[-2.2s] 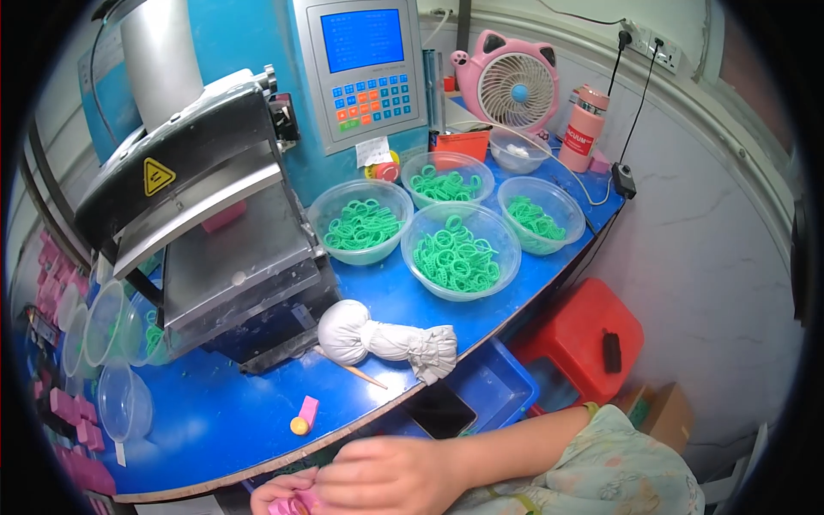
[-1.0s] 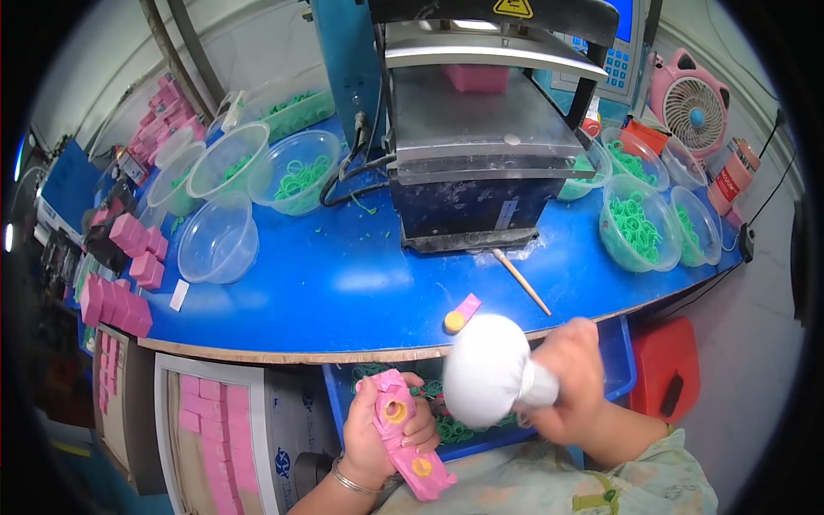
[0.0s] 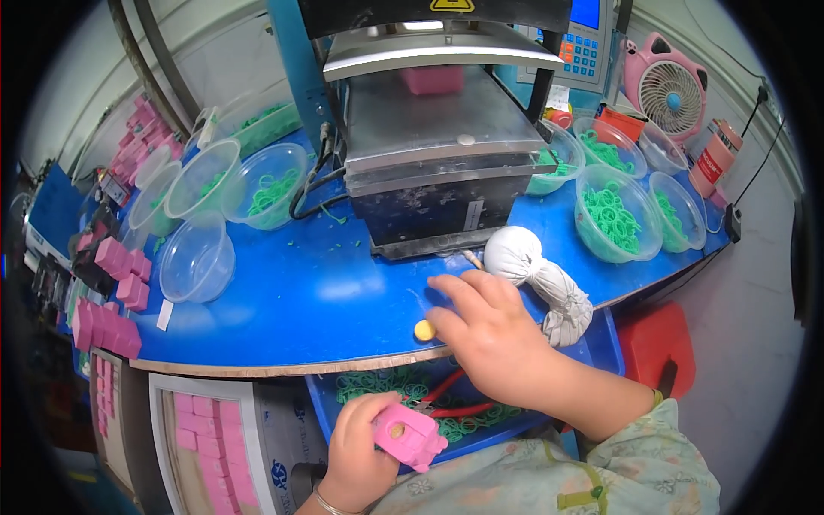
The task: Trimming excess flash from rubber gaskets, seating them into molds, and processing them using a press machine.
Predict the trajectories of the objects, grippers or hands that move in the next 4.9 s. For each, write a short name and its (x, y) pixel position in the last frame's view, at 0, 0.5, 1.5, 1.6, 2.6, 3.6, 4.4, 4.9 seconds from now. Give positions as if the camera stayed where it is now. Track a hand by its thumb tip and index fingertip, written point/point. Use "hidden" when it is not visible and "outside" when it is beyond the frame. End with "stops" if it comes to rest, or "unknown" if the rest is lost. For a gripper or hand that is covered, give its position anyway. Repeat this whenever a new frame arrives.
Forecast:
pink rubber mold: (408, 435) (413, 428) (429, 455) (429, 457) (425, 433) (418, 453) (424, 437) (416, 413)
pink and yellow mold insert: (427, 330) (430, 358) hidden hidden hidden hidden hidden hidden
left hand: (413, 431)/(401, 411) (396, 429)/(390, 414) (423, 443)/(417, 424) (427, 446)/(420, 427) (427, 433)/(414, 412) (421, 446)/(420, 426) (423, 437)/(418, 408) (398, 419)/(401, 379)
right hand: (454, 339)/(444, 310) (446, 359)/(446, 340) (414, 453)/(427, 424) (412, 452)/(424, 424) (429, 425)/(427, 399) (429, 467)/(440, 440) (433, 430)/(432, 409) (438, 437)/(431, 405)

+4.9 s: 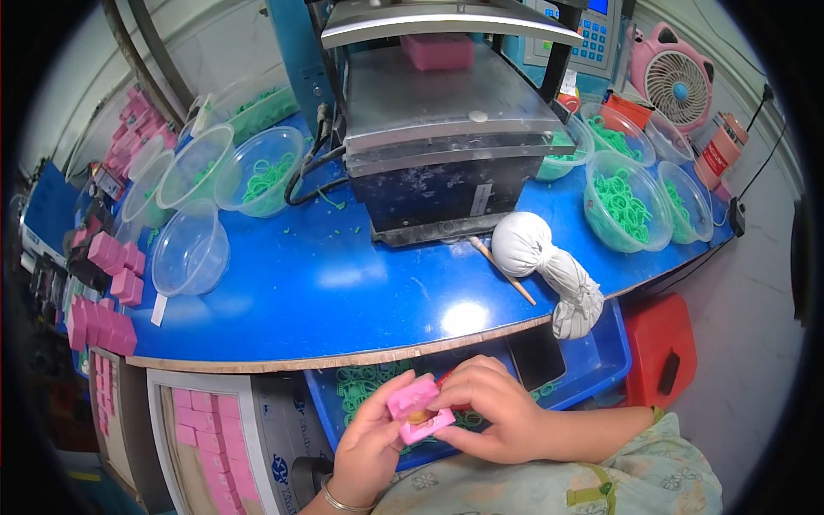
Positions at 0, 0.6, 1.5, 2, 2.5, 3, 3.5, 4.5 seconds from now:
pink rubber mold: (420, 409) (433, 440) (273, 339) (357, 362) (375, 395) (386, 372) (486, 125) hidden
pink rubber mold: (438, 51) (438, 51) (469, 99) (370, 205) (290, 307) (290, 307) (301, 304) (294, 305)
clear plastic plate: (448, 98) (448, 98) (468, 215) (402, 391) (385, 399) (396, 395) (506, 253) (459, 132)
left hand: (402, 416)/(404, 373) (427, 469)/(439, 418) (304, 375)/(264, 309) (395, 411)/(331, 312) (419, 437)/(362, 377) (420, 452)/(369, 395) (334, 320)/(271, 265) (317, 324)/(268, 270)
right hand: (443, 434)/(436, 402) (442, 467)/(420, 431) (562, 284)/(481, 271) (455, 453)/(407, 432) (442, 451)/(403, 420) (459, 465)/(423, 454) (624, 301)/(512, 262) (530, 114)/(501, 181)

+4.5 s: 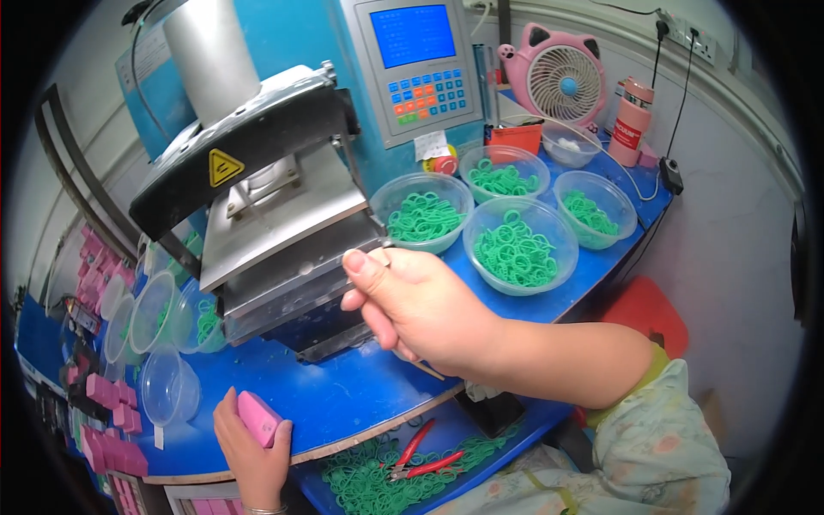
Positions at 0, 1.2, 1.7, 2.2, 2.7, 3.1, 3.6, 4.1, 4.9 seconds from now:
pink rubber mold: (259, 418) (306, 503) outside outside hidden hidden hidden hidden hidden
pink rubber mold: (220, 507) (220, 507) (220, 507) (220, 507) (218, 504) (207, 513) (310, 510) outside (325, 514)
clear plastic plate: (303, 281) hidden hidden hidden (294, 260) stops
left hand: (283, 429)/(231, 394) outside/(303, 508) outside outside (244, 507)/(215, 504) (230, 512)/(211, 509) (376, 509)/(333, 486) outside/(354, 509) outside/(336, 512)
right hand: (353, 242)/(355, 303) (409, 198)/(419, 233) (368, 203)/(396, 262) unknown

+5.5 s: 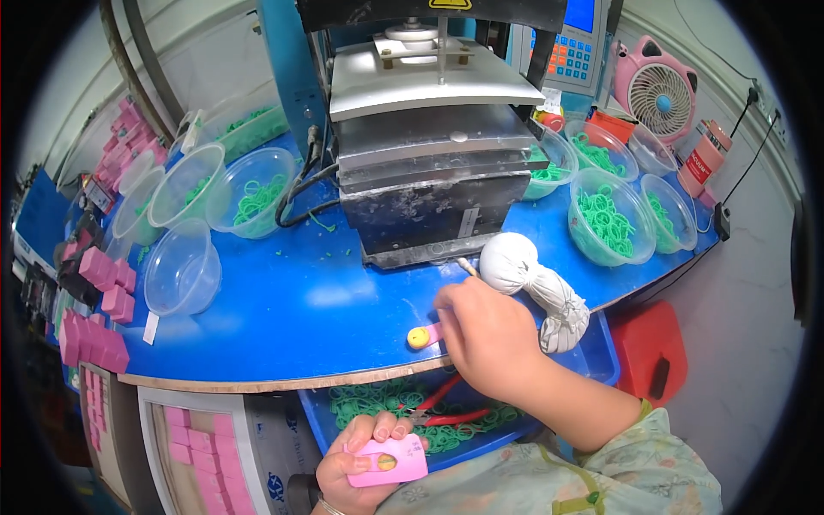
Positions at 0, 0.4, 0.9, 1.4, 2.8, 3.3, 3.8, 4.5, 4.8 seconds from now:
pink rubber mold: (388, 461) (396, 454) (387, 455) (415, 429) (418, 432) (341, 451) (371, 464) (374, 457) (370, 446)
green molded ring: hidden hidden hidden hidden (416, 444) (323, 442) hidden hidden hidden
left hand: (369, 465)/(353, 451) (377, 459)/(366, 441) (347, 449)/(372, 399) (447, 467)/(418, 417) (417, 459)/(375, 397) (269, 428)/(325, 402) (311, 420)/(345, 399) (318, 430)/(360, 409) (333, 434)/(366, 411)
right hand: (438, 319)/(450, 312) (427, 350)/(430, 332) (424, 463)/(396, 434) (410, 464)/(412, 430) (456, 422)/(407, 414) (410, 487)/(426, 478) (397, 464)/(370, 440) (406, 473)/(386, 442) (412, 482)/(389, 469)

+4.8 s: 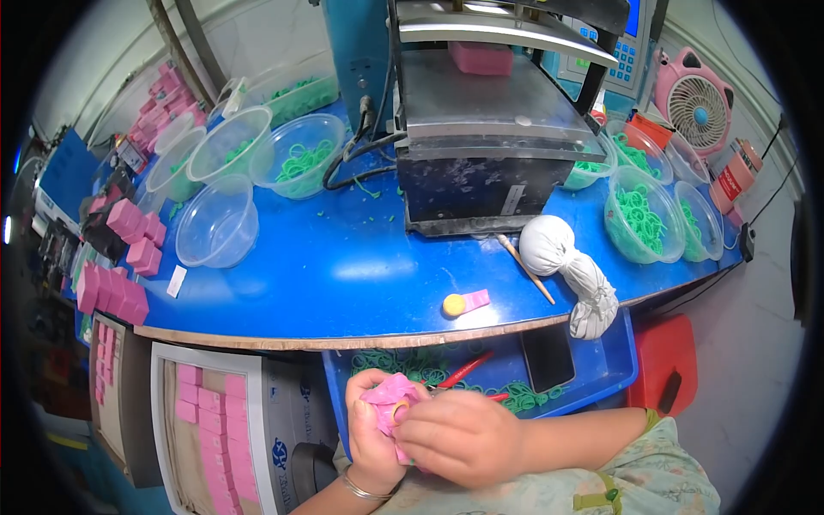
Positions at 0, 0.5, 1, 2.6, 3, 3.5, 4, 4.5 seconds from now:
pink rubber mold: (391, 412) (375, 417) (408, 465) (421, 470) (368, 422) (406, 441) (422, 433) (426, 436)
pink and yellow mold insert: (465, 303) (465, 303) (465, 303) (460, 328) (422, 484) (425, 369) (436, 365) (447, 359)
left hand: (354, 398)/(390, 379) (341, 424)/(357, 386) (409, 429)/(407, 413) (420, 498)/(440, 450) (349, 411)/(376, 392) (363, 404)/(414, 422) (416, 425)/(401, 402) (437, 430)/(432, 399)
right hand: (426, 455)/(407, 439) (427, 430)/(422, 402) (435, 408)/(439, 394) (469, 331)/(474, 314) (429, 477)/(417, 463) (425, 427)/(407, 393) (429, 428)/(434, 400) (429, 416)/(440, 395)

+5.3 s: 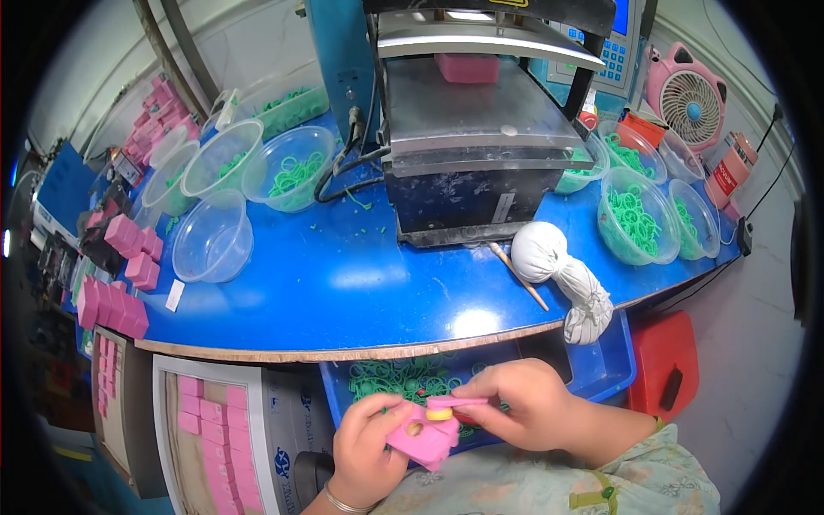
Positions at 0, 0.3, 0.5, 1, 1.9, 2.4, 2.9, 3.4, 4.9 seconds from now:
pink rubber mold: (424, 436) (425, 434) (428, 432) (432, 440) (445, 456) (425, 445) (429, 436) (423, 449) (417, 423)
pink and yellow mold insert: (452, 407) (434, 424) (434, 420) (430, 425) hidden hidden hidden hidden hidden
left hand: (412, 426)/(407, 405) (411, 433)/(404, 413) (408, 431)/(417, 403) (422, 433)/(423, 410) (443, 450)/(436, 428) (429, 440)/(408, 415) (412, 451)/(412, 455) (433, 443)/(411, 420) (416, 424)/(412, 384)
right hand: (462, 413)/(463, 396) (469, 438)/(457, 423) (473, 442)/(454, 424) (442, 457)/(444, 419) (432, 429)/(448, 413) (434, 443)/(425, 410) (447, 432)/(438, 404) (432, 443)/(426, 413) (445, 417)/(440, 391)

